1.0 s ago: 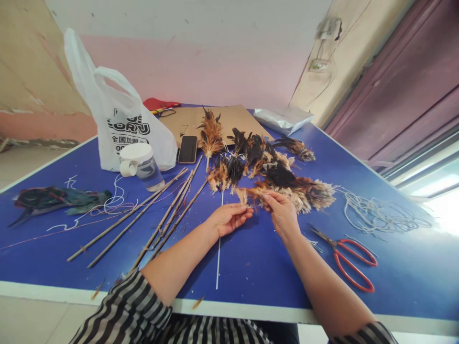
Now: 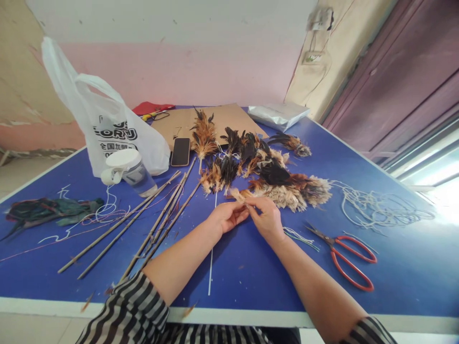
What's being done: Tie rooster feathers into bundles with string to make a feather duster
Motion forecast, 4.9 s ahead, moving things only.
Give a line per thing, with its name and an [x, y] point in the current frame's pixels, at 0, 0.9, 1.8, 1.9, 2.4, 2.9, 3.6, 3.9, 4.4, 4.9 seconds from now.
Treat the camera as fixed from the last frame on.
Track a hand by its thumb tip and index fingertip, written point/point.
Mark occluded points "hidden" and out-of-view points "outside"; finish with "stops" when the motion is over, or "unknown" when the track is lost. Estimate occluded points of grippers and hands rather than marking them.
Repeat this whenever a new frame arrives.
small bunch of tan-orange rooster feathers: [239, 196] [240, 195] [243, 196] [243, 197] [243, 196] [239, 195] [245, 197] [250, 198] [247, 196] [240, 193]
left hand: [244, 204]/[246, 202] [245, 204]/[245, 204] [249, 205]/[248, 206] [249, 206]/[249, 208] [248, 206]/[250, 208] [247, 205]/[248, 206] [250, 208]/[250, 209] [252, 210]/[250, 211] [250, 207]/[250, 208] [243, 204]/[244, 203]
right hand: [249, 205]/[244, 203] [249, 209]/[248, 208] [249, 209]/[252, 209] [249, 209]/[252, 211] [263, 201]/[260, 200] [255, 202]/[261, 210] [249, 205]/[250, 207] [252, 203]/[258, 206] [262, 195]/[262, 198] [249, 206]/[247, 199]

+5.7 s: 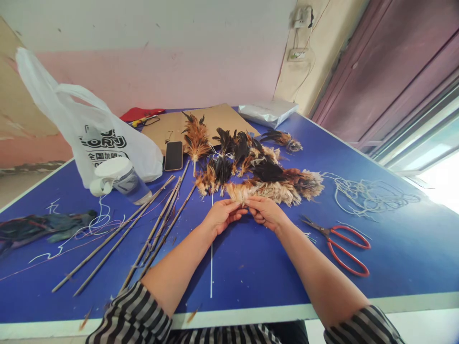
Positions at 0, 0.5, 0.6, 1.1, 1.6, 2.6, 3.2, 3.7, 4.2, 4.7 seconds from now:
small bunch of tan-orange rooster feathers: [237, 193] [238, 194] [238, 194] [240, 193] [236, 193] [221, 184] [244, 191] [238, 189] [239, 193] [231, 184]
left hand: [241, 204]/[244, 203] [241, 204]/[242, 204] [241, 204]/[242, 204] [244, 206]/[245, 207] [240, 205]/[240, 204] [228, 195]/[229, 195] [242, 204]/[245, 206] [242, 203]/[243, 205] [244, 206]/[246, 206] [234, 199]/[238, 199]
right hand: [245, 202]/[246, 205] [246, 202]/[251, 206] [248, 200]/[252, 205] [246, 201]/[251, 206] [244, 204]/[243, 192] [257, 190]/[258, 188] [245, 200]/[245, 206] [242, 204]/[242, 191] [244, 206]/[245, 183] [258, 195]/[256, 197]

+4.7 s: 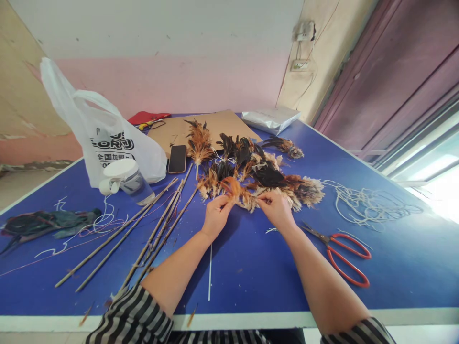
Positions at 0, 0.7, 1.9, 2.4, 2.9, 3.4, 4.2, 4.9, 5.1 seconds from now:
small bunch of tan-orange rooster feathers: [232, 188] [234, 193] [238, 194] [239, 194] [214, 186] [216, 192] [235, 202] [237, 203] [233, 202]
left hand: [235, 203]/[239, 203] [242, 203]/[243, 204] [246, 201]/[248, 200] [247, 201]/[249, 199] [228, 195]/[229, 193] [230, 200]/[232, 198] [240, 214]/[242, 211] [243, 217]/[243, 218] [239, 215]/[239, 215]
right hand: [258, 200]/[257, 202] [255, 195]/[257, 200] [252, 200]/[253, 200] [261, 194]/[263, 195] [261, 198]/[262, 199] [271, 195]/[271, 195] [245, 208]/[245, 210] [244, 213]/[244, 214] [257, 199]/[255, 196]

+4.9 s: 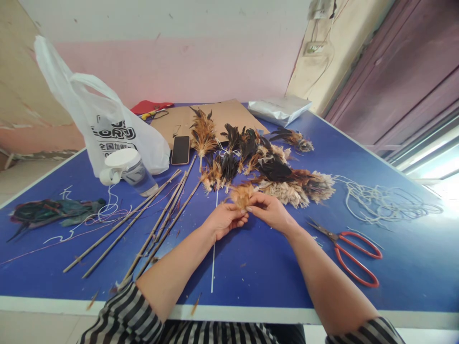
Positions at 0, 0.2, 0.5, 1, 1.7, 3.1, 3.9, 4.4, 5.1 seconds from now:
small bunch of tan-orange rooster feathers: [242, 197] [237, 196] [237, 195] [215, 180] [209, 177] [233, 192] [240, 195] [242, 197] [247, 196]
left hand: [248, 212]/[248, 212] [243, 209]/[244, 209] [242, 210]/[243, 209] [223, 193]/[224, 191] [219, 188]/[220, 187] [242, 206]/[244, 207] [244, 210]/[243, 212] stops
right hand: [249, 208]/[249, 209] [264, 193]/[261, 191] [255, 199]/[252, 182] [258, 193]/[256, 197] [222, 219]/[227, 214] [243, 205]/[245, 204] [243, 208]/[241, 204] [241, 214]/[239, 205] [242, 206]/[239, 203]

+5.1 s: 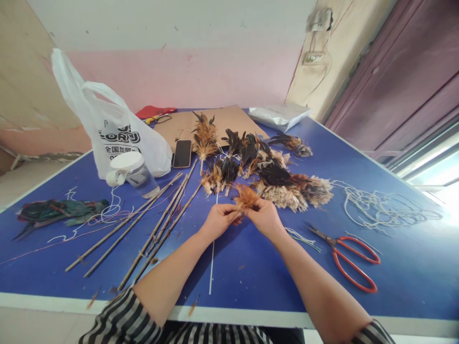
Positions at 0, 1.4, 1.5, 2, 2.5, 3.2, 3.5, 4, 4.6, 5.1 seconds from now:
small bunch of tan-orange rooster feathers: [246, 199] [211, 184] [211, 184] [226, 188] [244, 182] [239, 192] [241, 193] [244, 192] [243, 193] [231, 188]
left hand: [244, 213]/[244, 216] [224, 195]/[226, 196] [223, 195]/[225, 195] [236, 199]/[239, 199] [253, 194]/[253, 193] [246, 203]/[246, 202] [248, 204]/[248, 204] [247, 206]/[248, 206] [248, 206]/[250, 206] [236, 199]/[239, 199]
right hand: [241, 209]/[238, 206] [246, 194]/[245, 196] [243, 195]/[245, 198] [261, 191]/[263, 191] [276, 186]/[277, 188] [252, 194]/[253, 196] [252, 194]/[254, 195] [250, 194]/[251, 195] [249, 194]/[250, 196] [258, 193]/[261, 195]

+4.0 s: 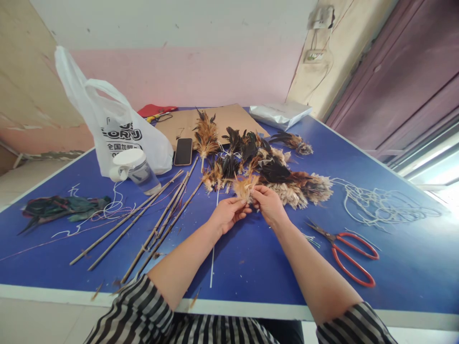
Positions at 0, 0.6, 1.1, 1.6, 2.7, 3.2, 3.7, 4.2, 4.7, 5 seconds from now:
small bunch of tan-orange rooster feathers: [245, 188] [244, 190] [232, 185] [240, 189] [242, 189] [243, 190] [244, 192] [234, 187] [223, 179] [246, 192]
left hand: [248, 202]/[248, 202] [248, 202]/[251, 202] [237, 196]/[240, 195] [242, 198]/[244, 199] [242, 198]/[242, 202] [245, 200]/[246, 203] [243, 199]/[243, 205] [240, 198]/[240, 200] [233, 191]/[235, 192] [240, 197]/[245, 198]
right hand: [251, 190]/[251, 192] [250, 191]/[251, 192] [258, 190]/[261, 191] [245, 200]/[247, 201] [249, 200]/[249, 201] [248, 201]/[248, 202] [249, 200]/[246, 203] [243, 203]/[242, 200] [251, 199]/[253, 202] [248, 206]/[250, 208]

